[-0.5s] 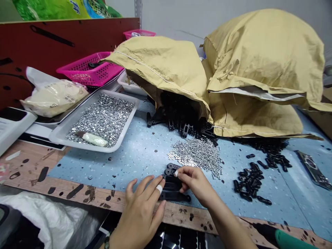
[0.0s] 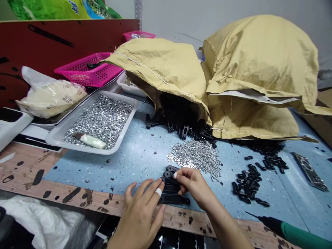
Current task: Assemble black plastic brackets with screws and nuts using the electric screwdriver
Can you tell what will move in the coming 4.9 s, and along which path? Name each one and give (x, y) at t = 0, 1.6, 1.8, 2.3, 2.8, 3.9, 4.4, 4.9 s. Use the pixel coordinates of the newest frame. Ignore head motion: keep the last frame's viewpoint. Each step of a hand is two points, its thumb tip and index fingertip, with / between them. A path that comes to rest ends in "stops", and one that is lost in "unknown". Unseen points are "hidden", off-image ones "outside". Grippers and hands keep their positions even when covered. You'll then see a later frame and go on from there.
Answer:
bunch of assembled black plastic brackets: (172, 186) (174, 186) (176, 184) stops
sheet of black adhesive pads: (174, 241) (174, 241) (174, 241) (174, 241) (149, 234) (142, 234) (145, 248) outside
left hand: (156, 202)/(165, 185) (159, 198)/(171, 181) (160, 197)/(171, 182) (160, 198)/(169, 182) outside/(189, 247) outside/(208, 240) outside/(211, 244) outside
right hand: (174, 175)/(174, 178) (175, 180)/(176, 182) (177, 184)/(179, 174) (208, 234)/(210, 216) outside/(203, 248) outside/(201, 240) outside outside

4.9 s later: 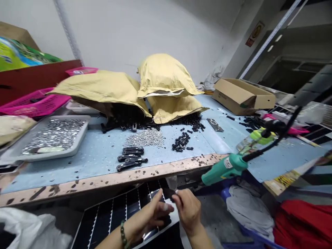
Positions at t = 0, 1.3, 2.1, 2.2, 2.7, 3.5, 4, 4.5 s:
sheet of black adhesive pads: (124, 218) (116, 165) stops
left hand: (162, 190)/(173, 209) (109, 165)/(126, 154) (115, 160)/(128, 150) (117, 155)/(128, 147) (114, 160)/(126, 149) (128, 166)/(128, 142) (126, 164)/(132, 147) (128, 161)/(131, 145)
right hand: (173, 197)/(172, 195) (133, 148)/(136, 153) (133, 152)/(138, 149) (129, 151)/(131, 146) (133, 143)/(136, 149) (137, 154)/(140, 142) (130, 162)/(128, 146) (130, 171)/(127, 154)

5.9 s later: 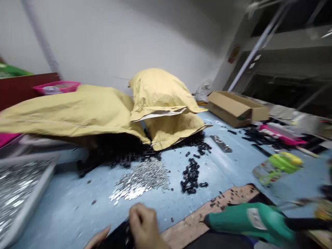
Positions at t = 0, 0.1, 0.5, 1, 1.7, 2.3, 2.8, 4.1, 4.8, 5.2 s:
bunch of assembled black plastic brackets: (119, 237) (118, 247) (118, 244) (124, 238) (119, 236) (112, 235) (113, 238) (107, 236) (108, 226) (108, 233)
black adhesive strip: hidden hidden (85, 235) (137, 222) (125, 245) hidden hidden hidden hidden hidden
right hand: (134, 209)/(129, 222) (135, 205)/(133, 219) (130, 206)/(129, 203) (146, 216)/(143, 215) (135, 238)/(134, 242) outside (123, 234)/(122, 240) (116, 231)/(114, 233) outside (117, 220)/(116, 225)

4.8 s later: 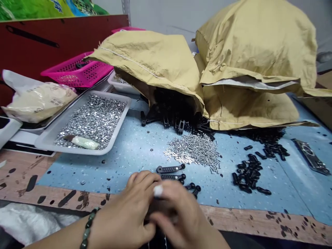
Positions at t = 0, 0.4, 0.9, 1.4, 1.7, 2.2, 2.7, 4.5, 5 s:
bunch of assembled black plastic brackets: (174, 178) (169, 181) (168, 183) (177, 185) (180, 188) (187, 190) (189, 206) (176, 182) (176, 182)
black adhesive strip: hidden hidden hidden hidden hidden hidden hidden outside (217, 221)
left hand: (148, 214)/(165, 194) (148, 199)/(161, 182) (153, 197)/(165, 180) (153, 196)/(168, 183) (169, 207)/(179, 201) (184, 193)/(184, 196) (219, 231)/(213, 244) outside unknown
right hand: (160, 203)/(157, 189) (174, 174)/(172, 177) (171, 173)/(170, 175) (201, 182)/(202, 175) (207, 201)/(203, 190) (203, 195)/(199, 185) (219, 221)/(214, 219) outside outside/(283, 225)

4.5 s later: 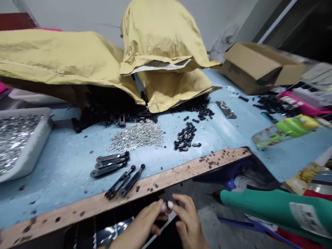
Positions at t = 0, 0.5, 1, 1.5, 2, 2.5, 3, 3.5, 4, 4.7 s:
bunch of assembled black plastic brackets: (115, 173) (115, 173) (115, 173) (108, 174) (107, 175) (111, 174) (114, 174) (106, 174) (110, 178) (119, 175)
black adhesive strip: (166, 206) (146, 185) (123, 163) (101, 162) (101, 163) (106, 162) hidden hidden hidden hidden
right hand: (172, 222)/(166, 206) (170, 176)/(166, 163) (122, 162)/(124, 164) (105, 157)/(105, 160) (105, 158)/(105, 161) (111, 159)/(112, 154) (125, 161)/(120, 161) (117, 156)/(103, 159) (116, 162)/(105, 167) (122, 175)/(108, 165)

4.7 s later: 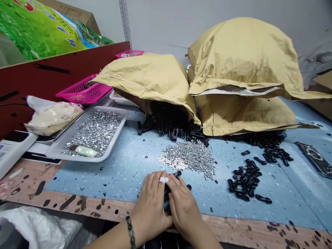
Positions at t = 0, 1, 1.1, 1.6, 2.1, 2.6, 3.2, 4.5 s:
bunch of assembled black plastic brackets: (169, 191) (154, 201) (143, 206) hidden hidden hidden hidden hidden
black plastic bracket arm: hidden hidden hidden hidden (184, 132) (176, 161) (184, 163) hidden
left hand: (168, 205)/(170, 176) (145, 232)/(150, 182) (133, 241)/(139, 185) unknown
right hand: (174, 195)/(165, 178) (195, 207)/(194, 194) (194, 207)/(194, 195) (176, 149)/(177, 143) (183, 138)/(185, 132) (252, 146)/(255, 142) (197, 158)/(198, 158) (273, 122)/(269, 125)

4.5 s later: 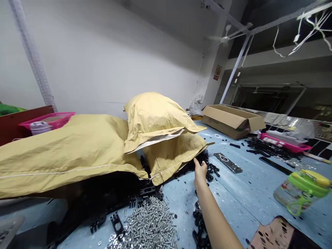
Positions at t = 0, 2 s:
right hand: (194, 157)/(194, 159) (182, 180)/(182, 173)

